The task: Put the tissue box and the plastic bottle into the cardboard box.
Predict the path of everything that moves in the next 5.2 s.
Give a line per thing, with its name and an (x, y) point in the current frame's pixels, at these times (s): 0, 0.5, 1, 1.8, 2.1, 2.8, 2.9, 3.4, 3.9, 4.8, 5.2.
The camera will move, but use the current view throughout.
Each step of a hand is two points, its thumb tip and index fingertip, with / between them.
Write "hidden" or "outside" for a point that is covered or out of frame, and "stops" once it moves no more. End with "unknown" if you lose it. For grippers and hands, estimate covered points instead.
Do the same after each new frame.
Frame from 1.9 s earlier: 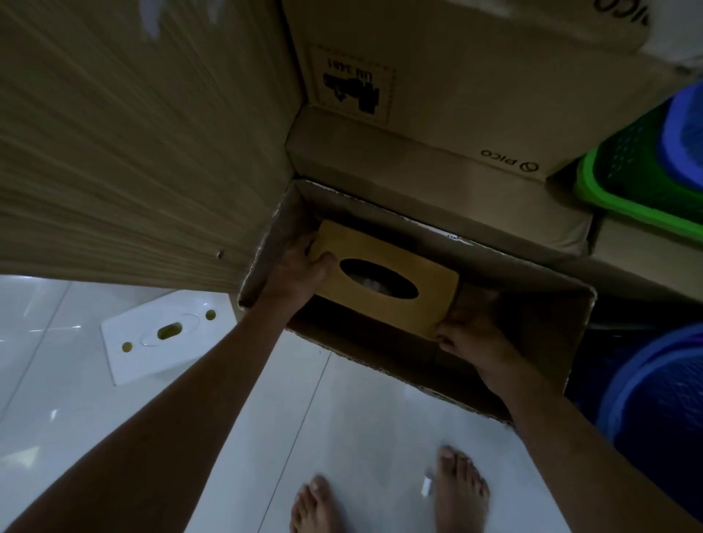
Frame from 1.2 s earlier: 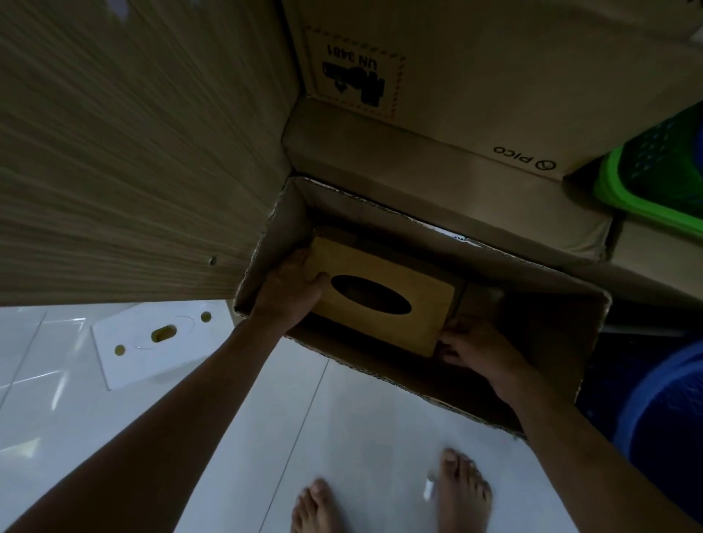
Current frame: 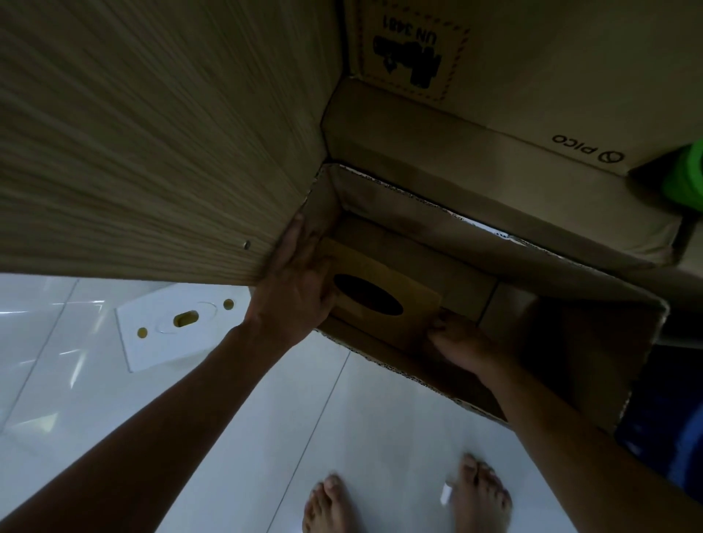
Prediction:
tissue box with yellowish wooden top: (371, 295) (352, 300) stops
white tissue box: (185, 321) (185, 321) (185, 321) (185, 321) (185, 321) (183, 322) (178, 335) (60, 447) outside outside (641, 402)
left hand: (334, 287)/(320, 275) (344, 384)/(345, 352) outside/(263, 529) outside outside (129, 360)/(124, 354) (116, 372)/(118, 366) outside outside outside/(333, 519) (409, 414)/(365, 340)
right hand: (425, 329)/(426, 336) (492, 392)/(473, 358) outside outside (43, 466)/(53, 466) (232, 323)/(242, 305) (228, 333)/(236, 316) (150, 456)/(175, 413) outside outside outside

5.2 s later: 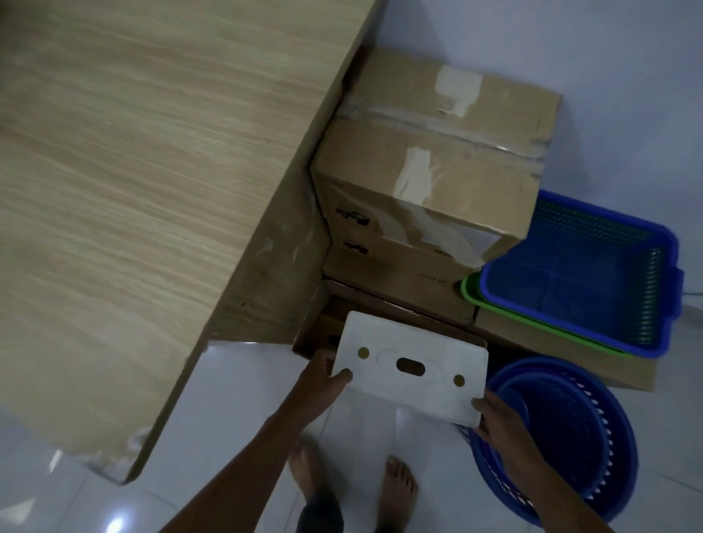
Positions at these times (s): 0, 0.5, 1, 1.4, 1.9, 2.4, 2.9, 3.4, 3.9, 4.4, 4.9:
white tissue box: (411, 367) (383, 337) (354, 346) stops
left hand: (351, 370)/(342, 356) (347, 338)/(333, 319) (334, 367)/(323, 366) (329, 377)/(320, 365) (363, 422)/(363, 404) outside outside outside outside outside outside
right hand: (473, 403)/(465, 388) (433, 369)/(427, 358) (393, 374)/(394, 375) (393, 375)/(395, 369) (389, 418)/(387, 425) outside outside outside outside outside outside

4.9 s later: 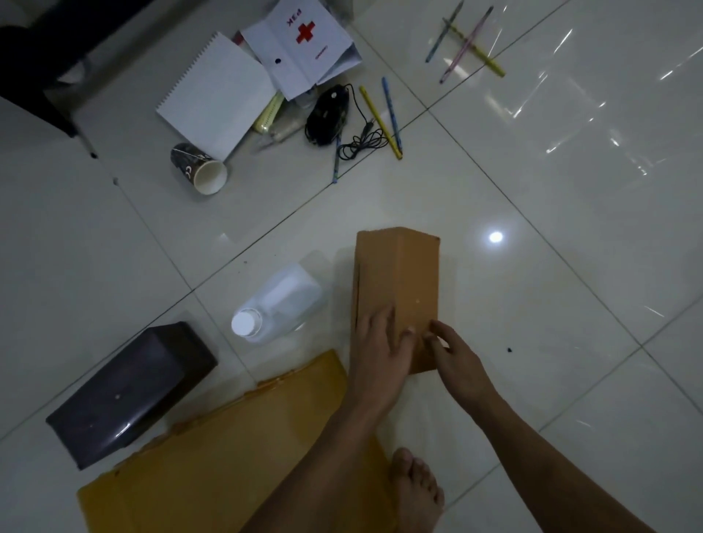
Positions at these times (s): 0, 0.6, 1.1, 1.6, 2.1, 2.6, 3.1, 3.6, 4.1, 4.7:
tan leather tissue box: (397, 297) (447, 311) (648, 440) hidden hidden hidden hidden outside outside outside
left hand: (408, 323)/(394, 298) (422, 331)/(419, 311) outside unknown
right hand: (429, 330)/(429, 318) (447, 329)/(461, 320) outside unknown

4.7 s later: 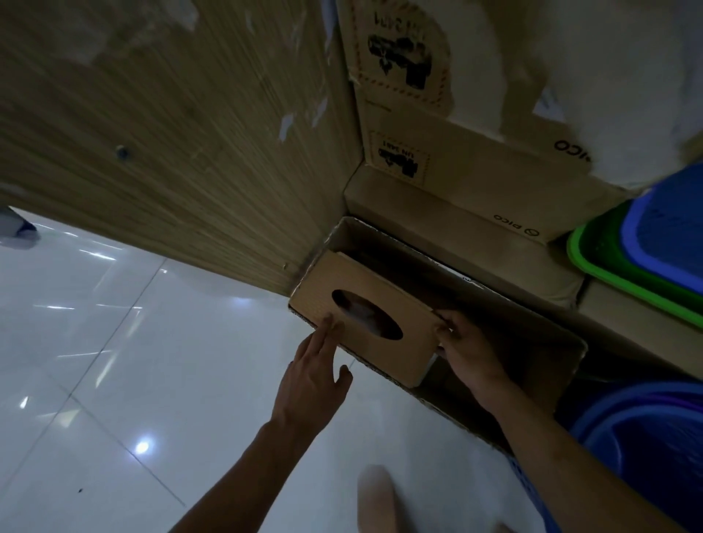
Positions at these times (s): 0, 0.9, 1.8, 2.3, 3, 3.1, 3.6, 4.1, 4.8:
left hand: (348, 364)/(339, 317) (362, 465)/(364, 426) unknown
right hand: (433, 322)/(428, 311) (459, 436)/(442, 425) unknown

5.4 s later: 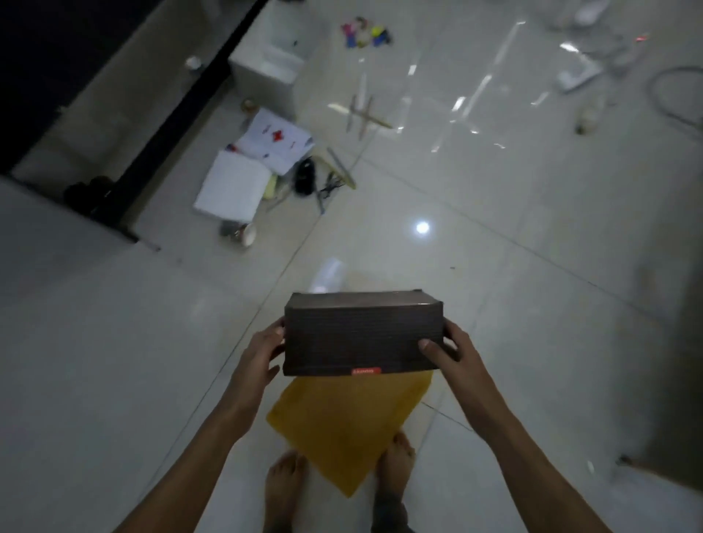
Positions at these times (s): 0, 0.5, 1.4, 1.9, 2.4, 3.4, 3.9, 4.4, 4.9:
dark brown leather tissue box: (364, 334) (555, 472) outside outside outside outside outside outside outside
left hand: (283, 324)/(292, 309) (489, 390)/(496, 401) outside outside outside outside outside outside outside
right hand: (422, 336)/(432, 311) outside outside outside outside outside outside outside outside

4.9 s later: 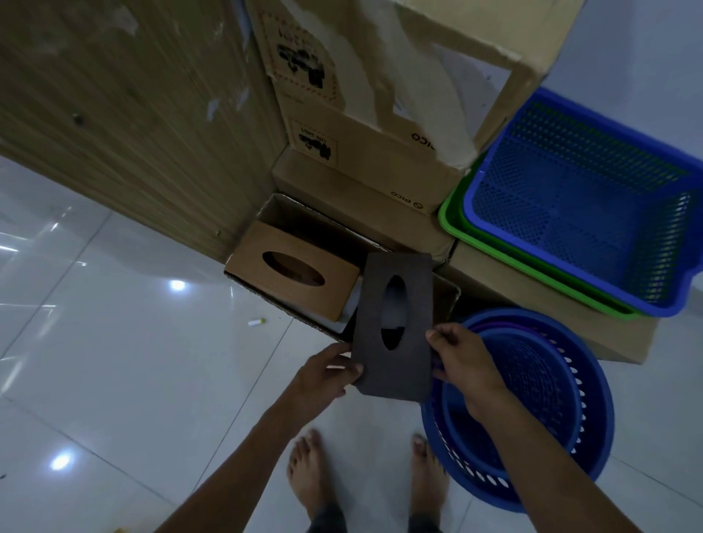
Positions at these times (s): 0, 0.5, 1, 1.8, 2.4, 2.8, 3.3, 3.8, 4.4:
dark brown leather tissue box: (393, 323) (394, 336) (405, 325) (394, 290) (396, 291) (398, 297) (398, 297) hidden hidden
left hand: (365, 362)/(360, 344) (374, 340)/(359, 323) (385, 339)/(376, 324) (384, 310)/(381, 292) (381, 334)/(373, 310) (351, 452)/(357, 425) outside unknown
right hand: (430, 330)/(425, 331) (393, 326)/(408, 308) (406, 309)/(416, 281) (408, 308)/(403, 275) (405, 319)/(400, 290) (445, 397)/(425, 376) outside unknown

